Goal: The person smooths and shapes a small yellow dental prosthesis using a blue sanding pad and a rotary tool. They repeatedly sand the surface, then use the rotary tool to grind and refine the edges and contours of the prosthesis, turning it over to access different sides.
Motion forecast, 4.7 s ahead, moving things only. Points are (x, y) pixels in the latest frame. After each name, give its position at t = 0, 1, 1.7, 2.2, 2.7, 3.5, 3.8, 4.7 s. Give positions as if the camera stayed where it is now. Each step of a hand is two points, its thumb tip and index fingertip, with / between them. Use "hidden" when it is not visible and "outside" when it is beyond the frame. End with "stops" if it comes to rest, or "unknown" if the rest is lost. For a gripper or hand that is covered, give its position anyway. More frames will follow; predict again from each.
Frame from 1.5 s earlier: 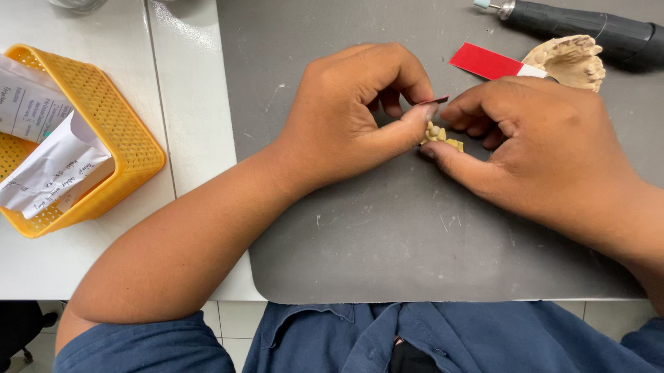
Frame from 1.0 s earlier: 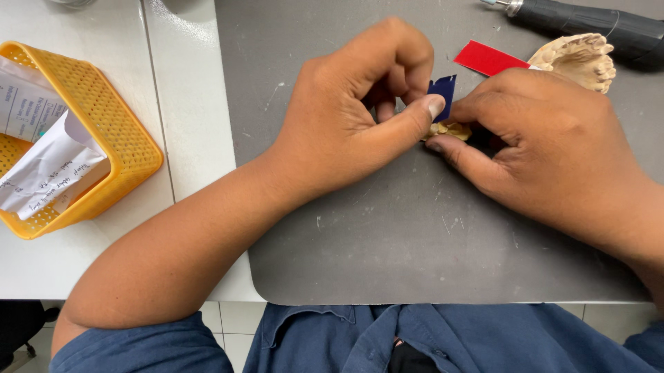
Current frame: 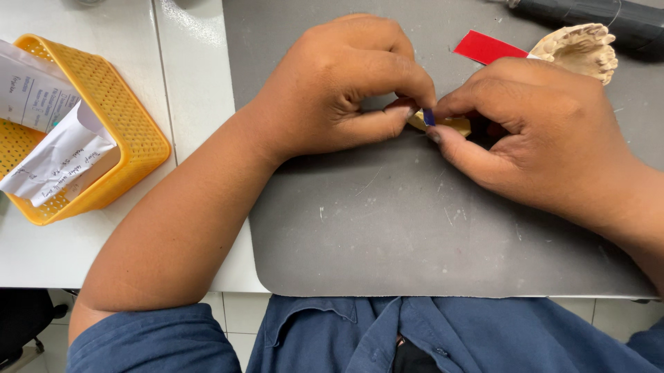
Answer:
small red and blue paper piece: (428, 116) (420, 133) (419, 135) (417, 138) (418, 134) (422, 123) (422, 125) (417, 128)
yellow partial dental model: (441, 123) (448, 120) (444, 123) (436, 127) (434, 129) (426, 130) (426, 132) (433, 132)
left hand: (399, 109)/(414, 105) (406, 129)/(419, 124) (402, 129)/(410, 127) (398, 130)/(413, 129) (404, 126)/(423, 118) (402, 113)/(418, 110) (402, 113)/(417, 111) (399, 117)/(411, 118)
right hand: (444, 137)/(447, 110) (444, 134)/(444, 113) (442, 127)/(445, 113) (445, 133)/(446, 115) (437, 130)/(443, 111) (436, 121)/(442, 109) (437, 123)/(441, 113) (437, 146)/(443, 112)

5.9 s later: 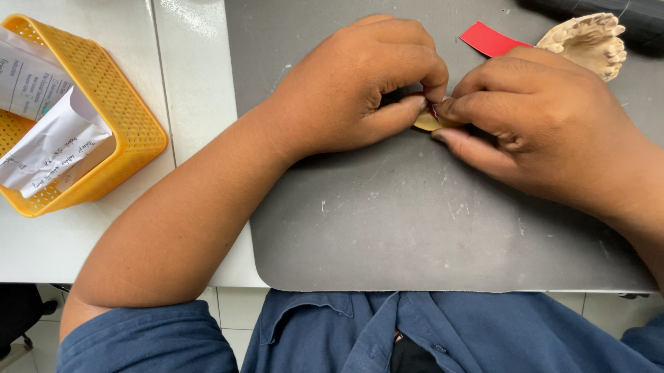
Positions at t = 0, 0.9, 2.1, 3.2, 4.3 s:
small red and blue paper piece: (433, 110) (428, 113) (424, 63) (427, 103) (427, 103)
yellow partial dental model: (431, 121) (425, 118) (428, 124) (417, 108) (461, 156)
small tooth crown: hidden hidden (432, 119) (463, 99) (500, 111)
red paper strip with white end: (498, 44) (498, 44) (498, 44) (498, 44) (564, 99)
left hand: (412, 102)/(422, 99) (415, 100)/(423, 99) (401, 66)/(415, 28) (441, 109)/(430, 56) (490, 129)/(493, 100)
right hand: (446, 140)/(452, 114) (441, 139)/(448, 112) (443, 145)/(446, 118) (483, 106)/(461, 93) (504, 113)/(542, 66)

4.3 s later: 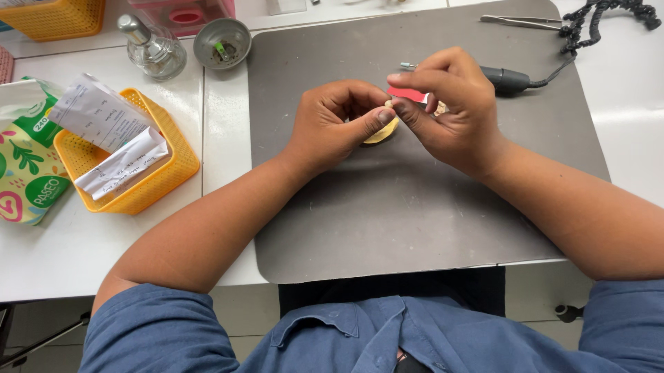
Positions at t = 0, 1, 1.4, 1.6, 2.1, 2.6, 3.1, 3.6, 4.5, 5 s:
small tooth crown: (389, 104) (362, 65) (350, 66) (354, 78) (393, 111) (380, 117) (377, 117) (391, 126) stops
red paper strip with white end: (409, 94) (385, 20) stops
beige full-arch dental cast: (440, 108) (440, 108) (449, 98) (441, 77) (408, 26) (358, 17) (358, 17) hidden hidden hidden
black rotary tool with blue tip: (492, 79) (479, 24) (456, 61) (456, 47) (475, 67) (445, 105) (439, 125) (440, 140) stops
left hand: (388, 112)/(390, 105) (370, 67)/(366, 60) (354, 70)/(352, 66) (361, 79)/(357, 75) (393, 122)/(389, 108) (381, 128)/(377, 117) (377, 126)/(374, 118) (388, 134)/(384, 120) stops
right hand: (389, 103)/(392, 80) (494, 46)/(485, 19) (445, 105)/(442, 66) (438, 81)/(445, 62) (448, 73)/(468, 63) (414, 103)/(431, 89) (399, 133)/(434, 116) (391, 149)/(438, 127) stops

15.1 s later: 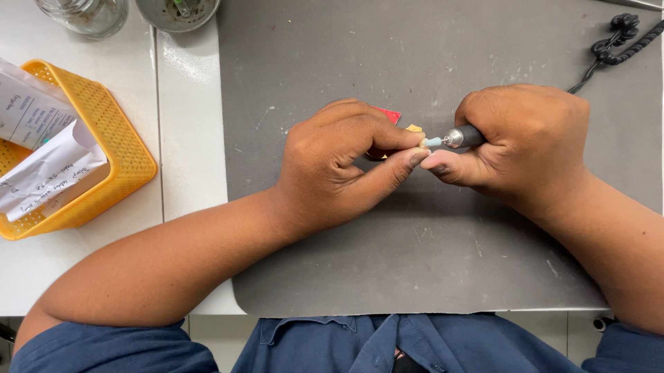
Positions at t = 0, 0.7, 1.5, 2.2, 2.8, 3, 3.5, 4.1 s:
black rotary tool with blue tip: (468, 136) (466, 138) (506, 140) (500, 167) (504, 171) (500, 176) (489, 183) (481, 188)
left hand: (420, 153)/(408, 145) (418, 153)/(409, 143) (423, 155)/(419, 139) (421, 164)/(424, 150) (425, 157)/(423, 148) (421, 154)/(422, 146) (423, 156)/(417, 144) (424, 153)/(412, 136)
right hand: (418, 162)/(476, 136) (416, 163)/(477, 136) (435, 167)/(477, 121) (435, 150)/(445, 136) (439, 158)/(449, 141) (439, 155)/(447, 139) (440, 151)/(443, 138) (424, 168)/(434, 136)

